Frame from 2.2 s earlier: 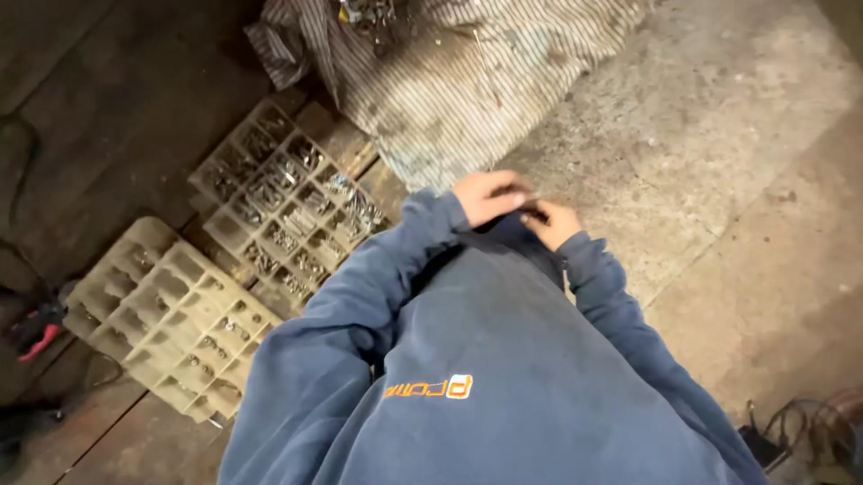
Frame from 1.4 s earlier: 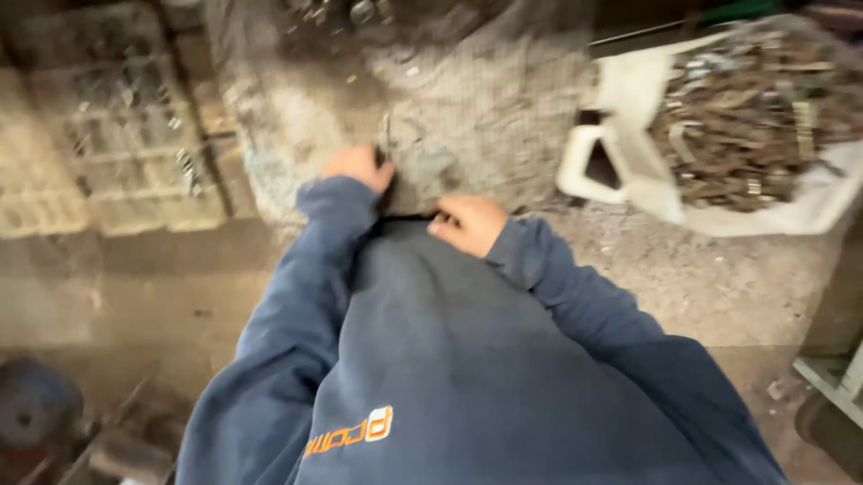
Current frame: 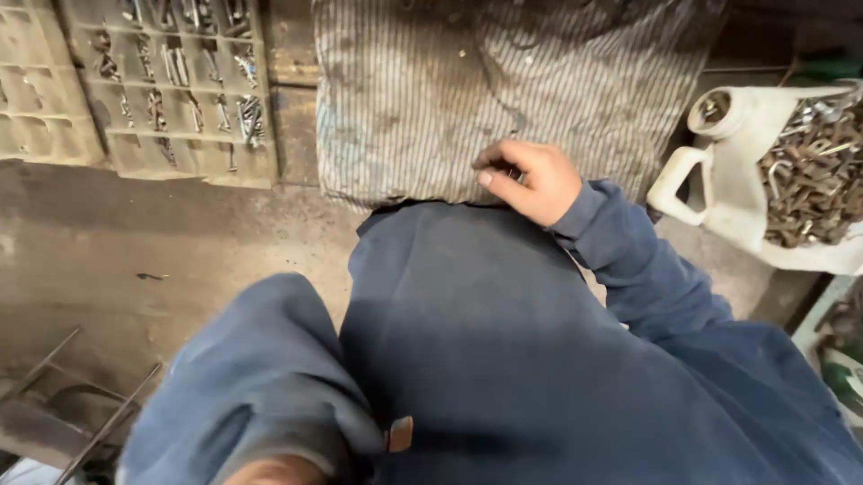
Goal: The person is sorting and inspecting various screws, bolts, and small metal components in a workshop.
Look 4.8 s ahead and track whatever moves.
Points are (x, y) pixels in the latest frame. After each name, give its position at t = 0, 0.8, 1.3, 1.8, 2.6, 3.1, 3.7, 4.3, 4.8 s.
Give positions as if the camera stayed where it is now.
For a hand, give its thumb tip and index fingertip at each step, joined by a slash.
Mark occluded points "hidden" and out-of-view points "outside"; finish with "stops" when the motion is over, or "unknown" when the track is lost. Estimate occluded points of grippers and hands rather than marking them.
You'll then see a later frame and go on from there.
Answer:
black-framed safety glasses: hidden (439, 193) outside outside stops
long grey bolt: hidden hidden hidden hidden (463, 180) (434, 195) (447, 169) hidden hidden
left hand: (485, 425)/(456, 419) (403, 204)/(411, 154) outside (389, 181)/(383, 159) (433, 221)/(459, 154) (427, 226)/(441, 166) (447, 194)/(448, 147) (458, 176)/(471, 146) (439, 152)/(448, 140)
right hand: (485, 182)/(483, 170) (394, 221)/(401, 200) (418, 186)/(430, 171) outside (474, 187)/(454, 190) (445, 195)/(424, 196) (448, 190)/(446, 191) (591, 81)/(584, 87) (492, 122)/(502, 105)

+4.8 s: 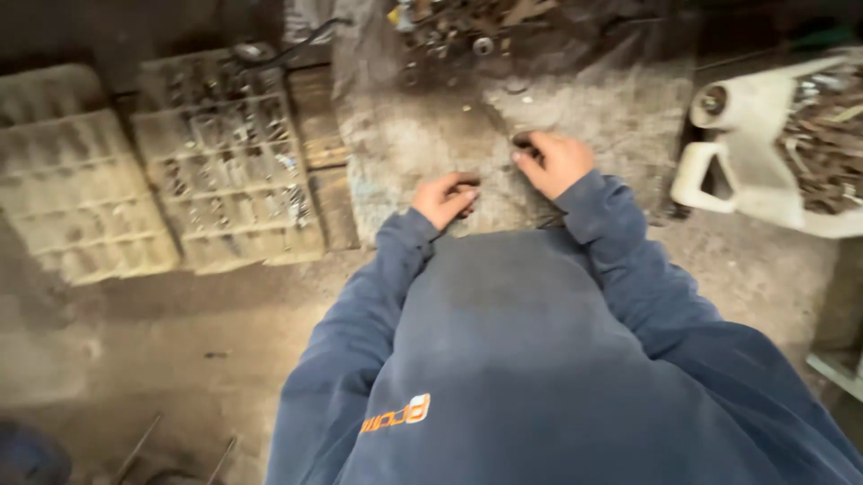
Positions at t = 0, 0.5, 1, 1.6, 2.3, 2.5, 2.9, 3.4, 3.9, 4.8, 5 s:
small thin screw: hidden hidden (502, 153) (481, 189) (468, 205) (478, 201) hidden hidden hidden hidden hidden
thick rusty bolt: hidden hidden hidden hidden hidden hidden hidden hidden hidden (505, 86) (496, 164)
left hand: (470, 193)/(476, 180) (471, 193)/(478, 180) (470, 185)/(475, 168) (474, 194)/(472, 188) (462, 188)/(455, 187) (472, 188)/(465, 186) (474, 179)/(461, 185) (471, 200)/(442, 211) (482, 208)/(464, 214) (462, 197)/(459, 184) (462, 198)/(457, 162)
right hand: (515, 158)/(519, 141) (526, 109)/(533, 85) (508, 156)/(505, 158) (491, 187)/(490, 174) (478, 225)/(494, 222) (493, 214)/(490, 203) (504, 175)/(497, 179) (598, 19)/(578, 36) (556, 45)/(556, 35) (511, 99)/(526, 75) (510, 178)/(528, 150)

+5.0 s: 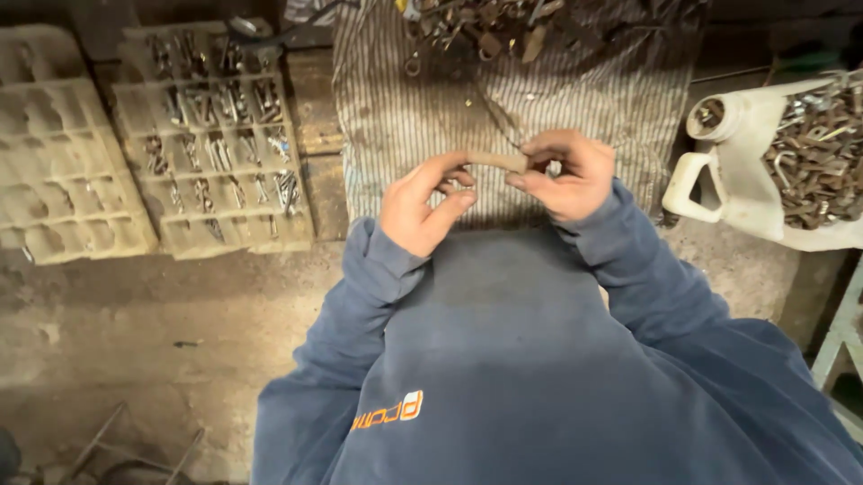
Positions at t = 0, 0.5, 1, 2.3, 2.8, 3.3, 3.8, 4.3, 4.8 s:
thick rusty bolt: (499, 160) (505, 219) (503, 201) hidden hidden hidden hidden hidden hidden
silver socket-head bolt: hidden hidden hidden hidden hidden (545, 82) (485, 205) stops
left hand: (465, 193)/(461, 155) (481, 220)/(490, 209) (481, 208)/(485, 193) (484, 220)/(484, 195) (482, 220)/(482, 194) (479, 210)/(480, 185) (477, 218)/(477, 194) (465, 224)/(468, 207) (471, 229)/(469, 214)
right hand: (513, 176)/(533, 148) (513, 245)/(533, 205) (512, 222)/(528, 191) (585, 42)/(604, 31) (624, 13)/outside (547, 92)/(551, 77) (507, 206)/(498, 191) (508, 203)/(499, 191) (498, 209)/(485, 204)

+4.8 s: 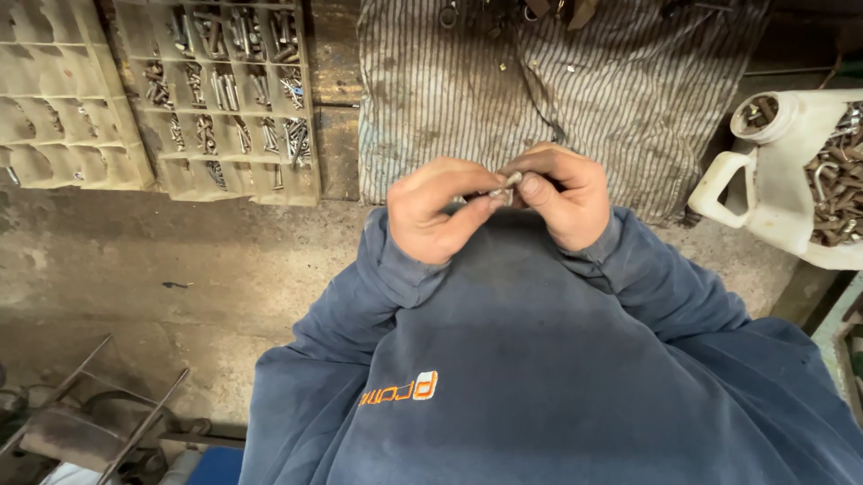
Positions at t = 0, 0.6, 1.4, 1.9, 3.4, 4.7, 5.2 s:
left hand: (494, 200)/(495, 184) (486, 188)/(487, 173) (502, 189)/(499, 170) (492, 204)/(485, 201) (293, 153)/(278, 143) (300, 157)/(288, 146) (298, 158)/(286, 155)
right hand: (524, 183)/(510, 176) (535, 177)/(526, 164) (535, 177)/(526, 168) (516, 191)/(524, 175) (368, 196)/(363, 172) (380, 202)/(378, 178) (382, 208)/(386, 180)

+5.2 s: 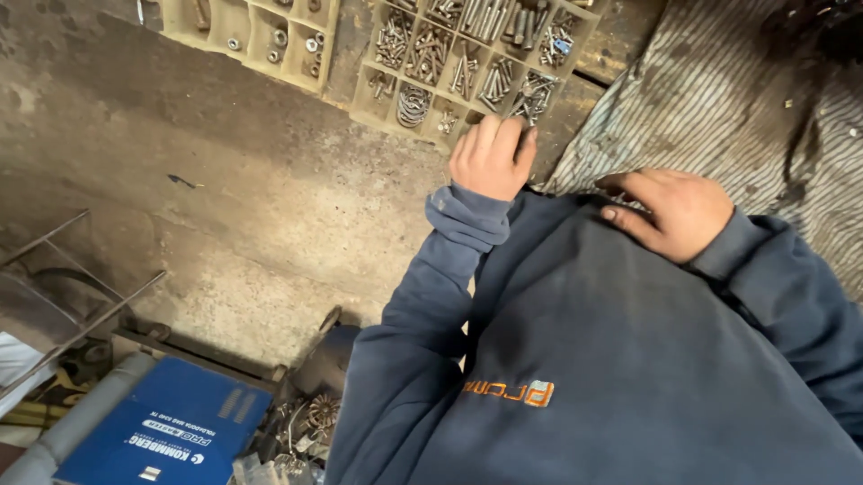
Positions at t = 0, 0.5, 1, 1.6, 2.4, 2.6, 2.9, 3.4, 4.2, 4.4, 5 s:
left hand: (534, 129)/(522, 121) (531, 130)/(533, 102) (497, 84)/(504, 54) (500, 82)/(502, 67) (506, 79)/(501, 76) (502, 68)/(509, 54) (525, 74)/(535, 57) (522, 96)/(528, 80) (526, 114)/(530, 93) (521, 126)/(518, 104) (528, 105)/(526, 86)

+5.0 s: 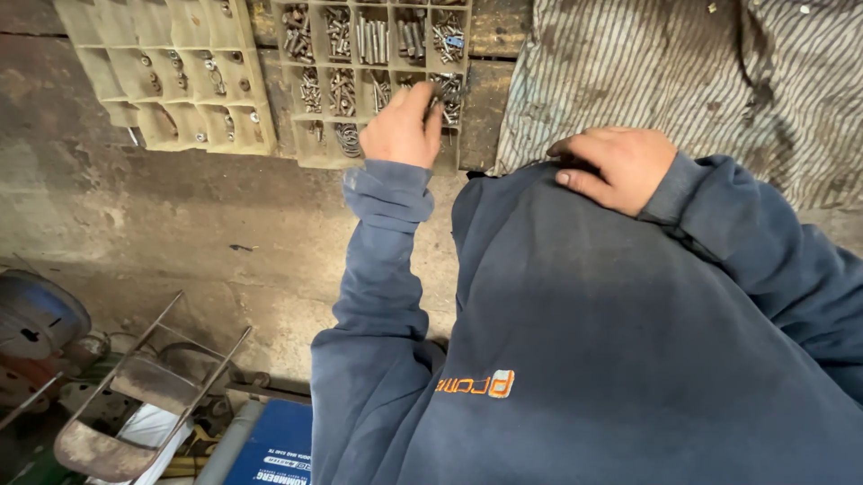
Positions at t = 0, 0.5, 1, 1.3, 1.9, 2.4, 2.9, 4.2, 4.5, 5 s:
slim dark steel screw: hidden (448, 85) (403, 130) (397, 145) (408, 126) (408, 123) hidden hidden hidden hidden
left hand: (442, 106)/(433, 89) (454, 103)/(447, 93) (410, 137)/(421, 132) (409, 154)/(418, 155) (416, 132)/(420, 140) (415, 126)/(415, 141) (416, 126)/(414, 143) (421, 118)/(419, 131) stops
right hand: (562, 181)/(565, 155) (560, 179)/(560, 153) (480, 114)/(488, 84) (454, 99)/(474, 81) (451, 128)/(469, 108) (437, 109)/(452, 91) (462, 115)/(441, 107) (447, 90)/(458, 91) (456, 97)/(468, 83) (467, 111)/(456, 102)

